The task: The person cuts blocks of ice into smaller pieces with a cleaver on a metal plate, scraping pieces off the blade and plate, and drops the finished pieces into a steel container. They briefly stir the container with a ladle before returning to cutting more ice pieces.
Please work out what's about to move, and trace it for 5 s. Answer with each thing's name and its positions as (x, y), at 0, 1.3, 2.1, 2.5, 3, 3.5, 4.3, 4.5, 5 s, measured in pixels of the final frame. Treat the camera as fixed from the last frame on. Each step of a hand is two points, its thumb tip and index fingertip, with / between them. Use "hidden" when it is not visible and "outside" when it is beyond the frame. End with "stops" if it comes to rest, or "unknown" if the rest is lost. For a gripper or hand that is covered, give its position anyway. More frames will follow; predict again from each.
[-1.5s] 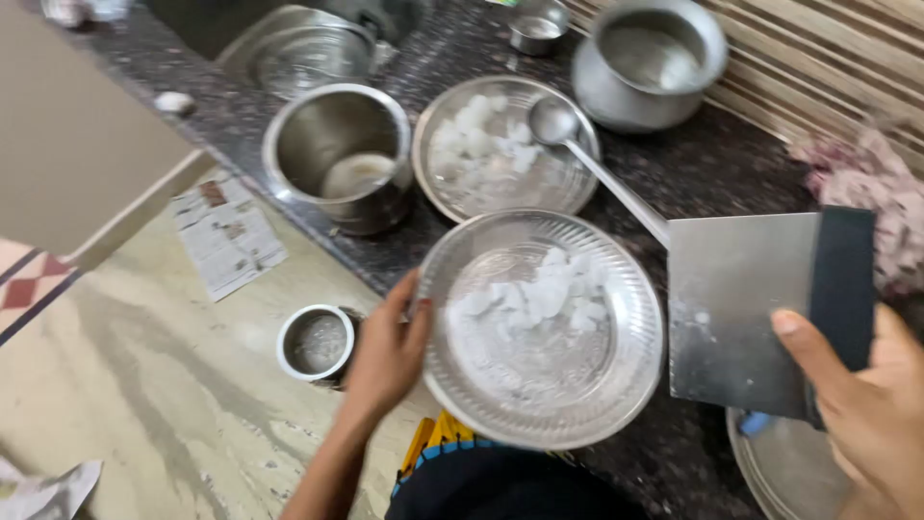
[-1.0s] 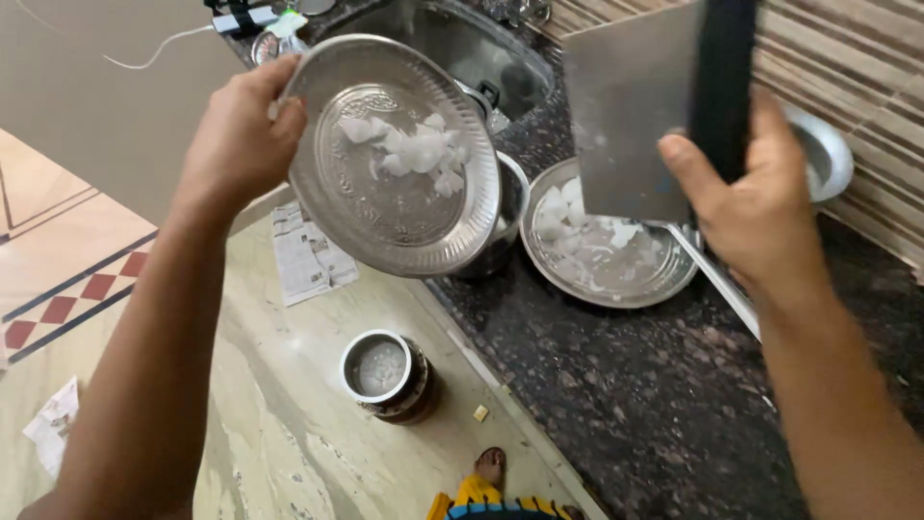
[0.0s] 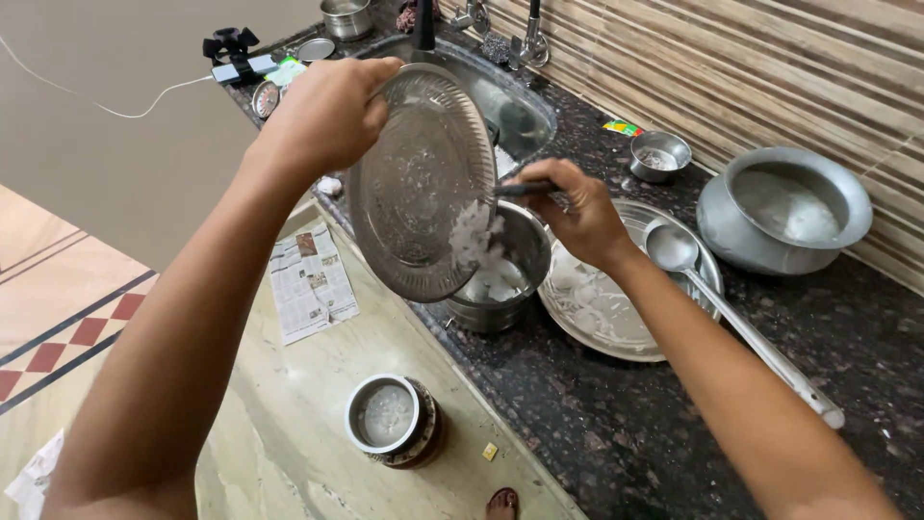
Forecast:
fluted steel plate: (422, 182) (577, 310) (725, 495) stops
black-handled steel scraper cleaver: (517, 189) outside (722, 505) stops
heap of chopped white ice bits: (481, 246) hidden (505, 264) stops
left hand: (378, 101)/(394, 60) (441, 255)/(450, 244) (590, 378)/(593, 358) (548, 388)/(555, 371) (574, 338)/(572, 323) (582, 330)/(584, 319) (588, 300)/(601, 280) (582, 301)/(593, 281) (576, 290)/(590, 279)
right hand: (521, 204)/(517, 183) outside (723, 390)/(747, 356) (560, 283)/(554, 235) (564, 256)/(561, 218) (569, 266)/(575, 238) (667, 367)/(673, 345) (579, 244)/(581, 217) (583, 259)/(585, 235)

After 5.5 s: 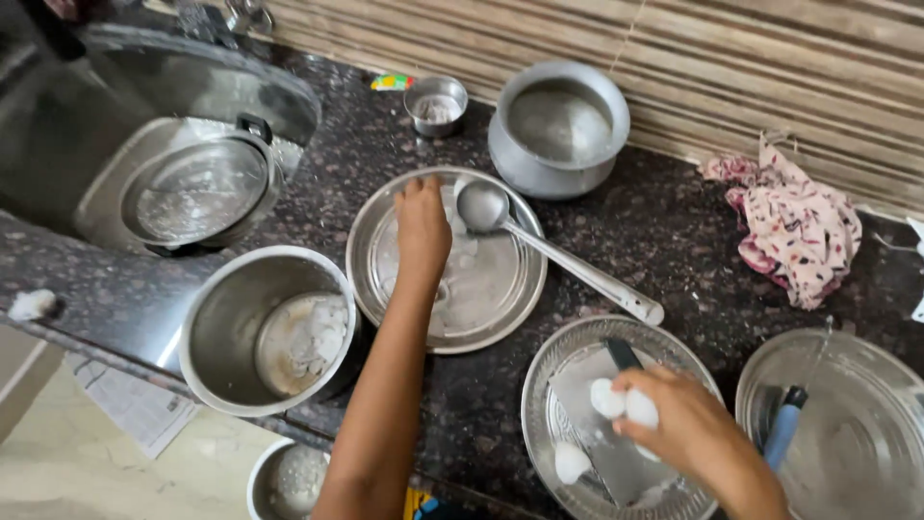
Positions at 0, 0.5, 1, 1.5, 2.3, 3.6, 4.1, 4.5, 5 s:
long steel ladle: (553, 253) (542, 248) (565, 258) (581, 276) (581, 276) (581, 276) (581, 276) (581, 276) (651, 282)
left hand: (430, 209)/(439, 184) (459, 249)/(456, 179) (451, 221)/(447, 197) (606, 389)/(608, 351) (429, 306)/(432, 285) (470, 339)/(453, 325) (586, 388)/(592, 372) (452, 353)/(439, 336) (433, 332)/(429, 343)
right hand: (613, 425)/(613, 386) (587, 290)/(595, 260) (627, 304)/(627, 279) (640, 344)/(636, 306) (487, 277)/(472, 272) (638, 395)/(629, 367) (604, 399)/(588, 366) (604, 326)/(607, 302) (697, 329)/(704, 307)

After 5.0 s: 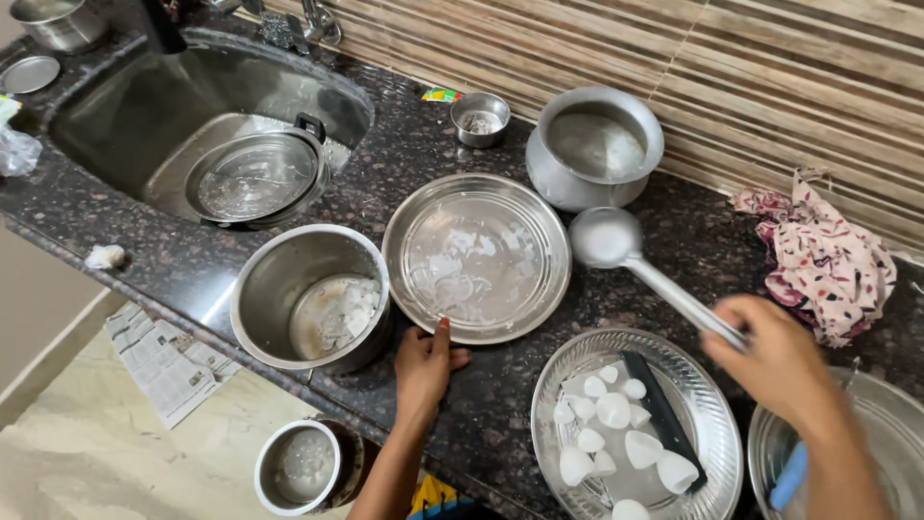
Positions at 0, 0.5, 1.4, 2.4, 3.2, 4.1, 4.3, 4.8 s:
smooth-rimmed steel plate: (476, 259) (510, 284) (247, 154) (228, 180) (279, 208) (261, 185) (241, 184) (392, 180)
long steel ladle: (661, 283) (690, 301) (711, 316) stops
thin white ice shavings: (456, 269) (488, 304) (260, 246) (272, 312) hidden hidden hidden hidden
left hand: (445, 321)/(440, 333) (452, 346)/(468, 343) (113, 255)/(153, 224) (124, 339)/(148, 292) (171, 369)/(178, 313) (161, 349)/(164, 307) (151, 360)/(158, 342) (294, 307)/(300, 266)
right hand: (709, 340)/(718, 319) (670, 307)/(681, 283) (312, 93)/(318, 48) (292, 278)/(286, 265) (317, 329)/(311, 310) (345, 300)/(329, 295) (337, 298)/(308, 277) (533, 241)/(536, 209)

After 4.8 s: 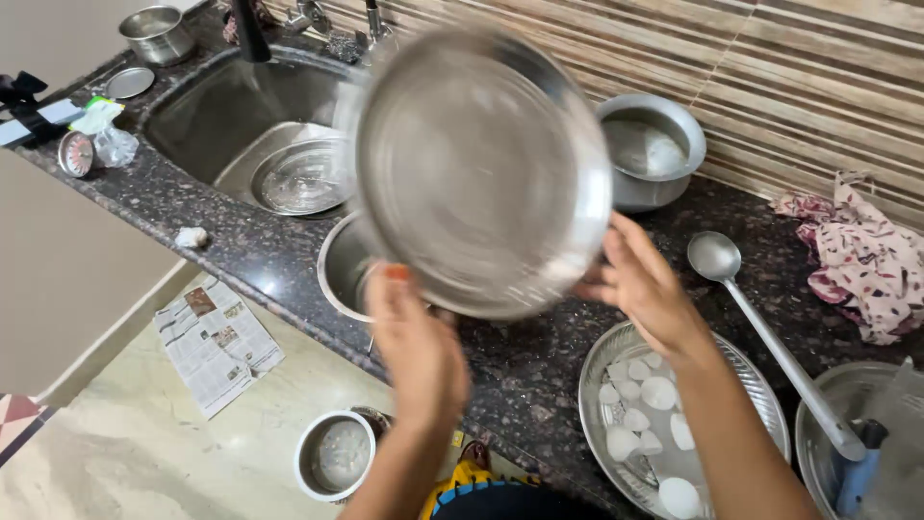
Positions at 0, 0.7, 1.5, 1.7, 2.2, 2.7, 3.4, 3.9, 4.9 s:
smooth-rimmed steel plate: (479, 173) (524, 260) (547, 252) stops
black-handled steel scraper cleaver: (671, 416) (671, 416) (671, 416) (701, 402) (693, 404) (683, 405) (618, 242) (895, 409) (805, 377)
rounded white ice block: (679, 497) (679, 497) (679, 497) (679, 497) (679, 497) (679, 497) (717, 476) (745, 461) (712, 389)
cone-shaped white ice block: hidden (715, 463) (715, 463) (715, 463) (688, 459) (675, 456) (557, 250) (617, 283) (617, 283)
left hand: (399, 270)/(399, 239) (484, 322)/(475, 311) (609, 399)/(607, 370) (585, 395)/(578, 360) (635, 481)/(616, 380) (639, 452)/(630, 367) (514, 278)/(528, 249) (714, 500)/(737, 413) (794, 281)/(782, 261)
right hand: (608, 236)/(606, 212) (674, 318)/(670, 295) (738, 402)/(728, 369) (725, 402)/(724, 380) (712, 404)/(706, 391) (713, 404)/(705, 385) (619, 233)/(630, 231) outside (780, 399)/(806, 383)

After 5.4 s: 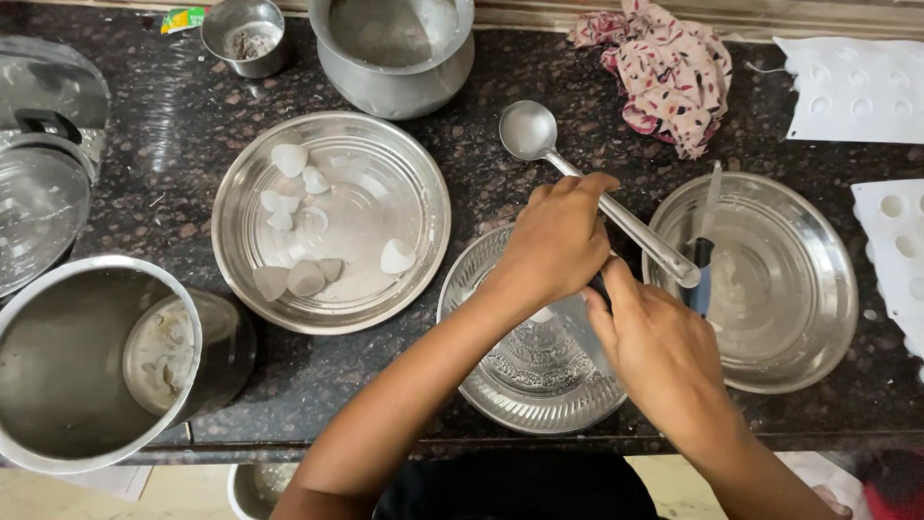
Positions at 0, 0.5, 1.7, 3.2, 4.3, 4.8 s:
black-handled steel scraper cleaver: (589, 303) (569, 295) (577, 308) (634, 295) (601, 300) (593, 294)
left hand: (593, 219)/(611, 177) (561, 239)/(606, 209) (578, 249)/(607, 227) (529, 312)/(543, 248) (589, 245)/(641, 228) (571, 256)/(619, 250)
right hand: (590, 300)/(609, 275) (570, 307)/(588, 286) (579, 310)/(598, 292) (653, 308)/(684, 288) (602, 322)/(622, 304) (604, 324)/(618, 300)

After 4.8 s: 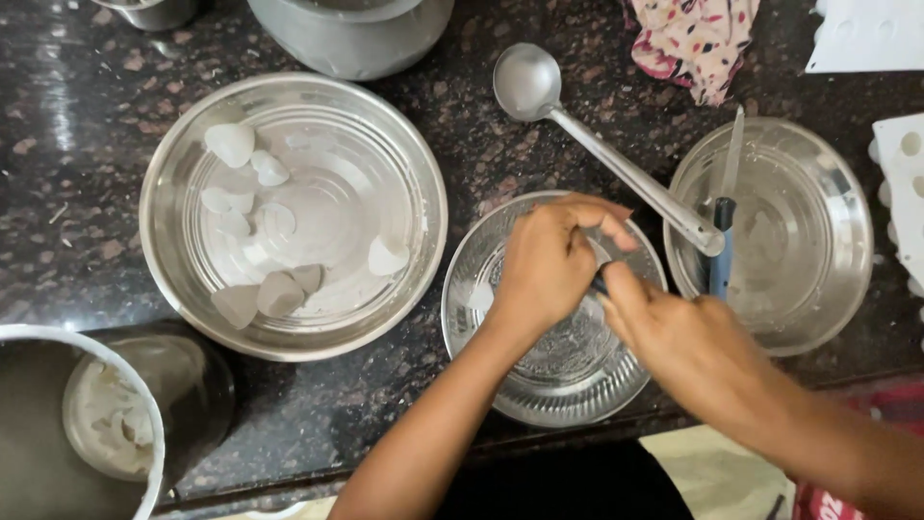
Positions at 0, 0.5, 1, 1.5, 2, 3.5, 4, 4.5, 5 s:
black-handled steel scraper cleaver: (596, 286) (601, 275) (637, 276) (614, 284) (592, 280) (617, 291) (619, 315) (616, 316) (611, 312)
rounded white ice block: hidden hidden (566, 295) (558, 294) (552, 300) (550, 322) (574, 336) stops
left hand: (573, 248)/(627, 240) (583, 190)/(595, 147) (571, 305)/(556, 291) (553, 304)/(551, 306) (546, 315)/(554, 314) (549, 324)/(521, 321) (633, 235)/(586, 179) (652, 203)/(612, 204) (617, 204)/(603, 200)
right hand: (608, 317)/(624, 291) (607, 292)/(633, 271) (663, 288)/(693, 258) (633, 287)/(671, 266) (616, 289)/(652, 266) (636, 293)/(664, 269) (627, 323)/(648, 286) (621, 324)/(630, 290) (612, 322)/(618, 280)

